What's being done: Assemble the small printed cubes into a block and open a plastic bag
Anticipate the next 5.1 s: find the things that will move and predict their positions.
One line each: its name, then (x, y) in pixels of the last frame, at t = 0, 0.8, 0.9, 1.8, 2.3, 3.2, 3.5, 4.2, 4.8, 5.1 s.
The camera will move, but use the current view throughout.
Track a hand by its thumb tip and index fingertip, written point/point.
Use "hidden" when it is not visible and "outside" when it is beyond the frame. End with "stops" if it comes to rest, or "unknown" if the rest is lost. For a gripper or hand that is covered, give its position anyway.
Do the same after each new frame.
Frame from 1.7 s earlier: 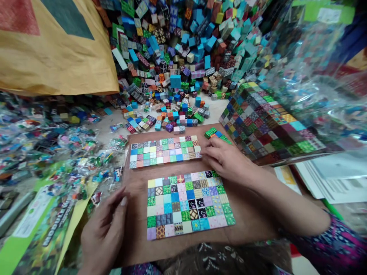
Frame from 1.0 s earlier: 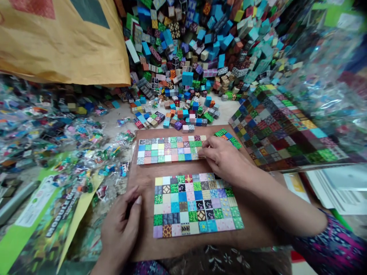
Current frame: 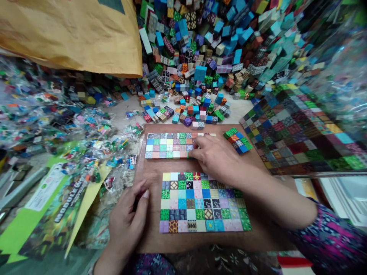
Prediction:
short row of pale and brown cubes: (213, 136) (213, 136) (213, 136) (213, 136) (213, 136) (213, 136) (218, 146) (224, 148) (282, 204) (277, 211)
left hand: (145, 195)/(147, 183) (147, 194)/(148, 182) (146, 194)/(148, 182) (146, 194)/(148, 181) (147, 194)/(148, 182) (174, 182)/(180, 170) (202, 163)/(209, 148) (207, 154)/(210, 140) (185, 176)/(188, 162) (142, 208)/(140, 192)
right hand: (196, 154)/(193, 160) (185, 152)/(184, 159) (184, 154)/(183, 161) (171, 156)/(167, 159) (166, 159)/(161, 161) (217, 160)/(210, 139) (214, 158)/(207, 136) (219, 156)/(215, 141) (267, 207)/(258, 178) (258, 217)/(258, 185)

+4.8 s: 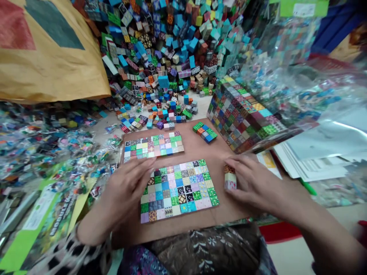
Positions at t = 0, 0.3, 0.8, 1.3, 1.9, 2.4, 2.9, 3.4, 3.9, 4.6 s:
short row of pale and brown cubes: (230, 177) (231, 184) (231, 180) (232, 180) (229, 178) (231, 178) (226, 180) (211, 153) (200, 146) (194, 133)
left hand: (151, 171)/(155, 160) (120, 205)/(120, 193) (126, 211)/(126, 199) (125, 212)/(125, 199) (125, 215)/(128, 201) (127, 214)/(130, 201) (131, 213)/(133, 202) (132, 214)/(135, 204) (133, 216)/(136, 206) (134, 215)/(138, 205)
right hand: (229, 184)/(221, 161) (227, 194)/(224, 167) (226, 188)/(224, 164) (226, 187)/(227, 163) (222, 186)/(229, 159) (224, 187)/(224, 169) (229, 182)/(224, 172) (214, 157)/(213, 156) (208, 151)/(203, 147) (197, 138)/(197, 133)

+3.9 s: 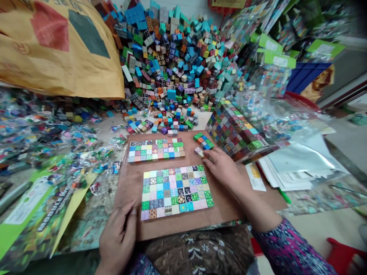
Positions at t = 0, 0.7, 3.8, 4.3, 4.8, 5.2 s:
short row of pale and brown cubes: (200, 153) (195, 142) (199, 142) stops
right hand: (207, 158)/(202, 154) (197, 146)/(197, 142) unknown

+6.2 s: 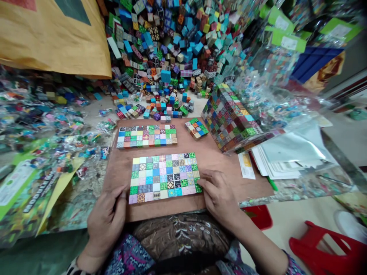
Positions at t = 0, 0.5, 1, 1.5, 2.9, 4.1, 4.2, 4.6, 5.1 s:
long narrow slab of printed cubes: (147, 136) (147, 136) (147, 136) (147, 136) (145, 138) (162, 163) (165, 167) (167, 182) (167, 184)
left hand: (124, 195)/(128, 187) (124, 196)/(127, 187) (124, 195)/(128, 186) (123, 195)/(128, 187) (124, 133)/(124, 132) (138, 153)/(137, 153) unknown
right hand: (206, 186)/(197, 183) (206, 178)/(196, 173) (203, 170)/(193, 164) (201, 164)/(193, 158) (165, 148)/(163, 125) (187, 172)/(183, 151) (191, 177)/(187, 155) (198, 191)/(189, 166) (196, 193)/(188, 168)

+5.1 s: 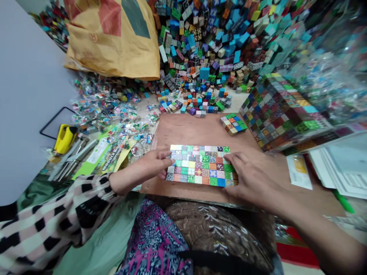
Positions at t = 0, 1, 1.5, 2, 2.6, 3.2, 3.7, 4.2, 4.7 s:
long narrow slab of printed cubes: (200, 168) (201, 168) (200, 166) (201, 166) (199, 167) (193, 168) (192, 168) (190, 167) (198, 170)
left hand: (178, 164)/(180, 158) (176, 168)/(171, 153) unknown
right hand: (228, 184)/(221, 159) (228, 188)/(224, 155) (230, 183)/(224, 155) (230, 183)/(224, 155) (221, 187)/(219, 157) (209, 185)/(204, 163) (193, 181)/(188, 162) (195, 186)/(189, 162) (263, 183)/(261, 173)

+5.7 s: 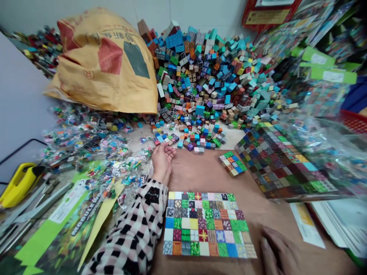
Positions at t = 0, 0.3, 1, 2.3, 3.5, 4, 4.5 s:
short row of grey and green cubes: (171, 140) (171, 140) (171, 140) (168, 144) (176, 154) (190, 170) (190, 172)
left hand: (165, 144)/(167, 143) (157, 145)/(159, 145) (158, 144)/(160, 144) (159, 145)/(160, 144) (169, 143)/(168, 143) (173, 147)/(173, 144) (171, 147)/(172, 143)

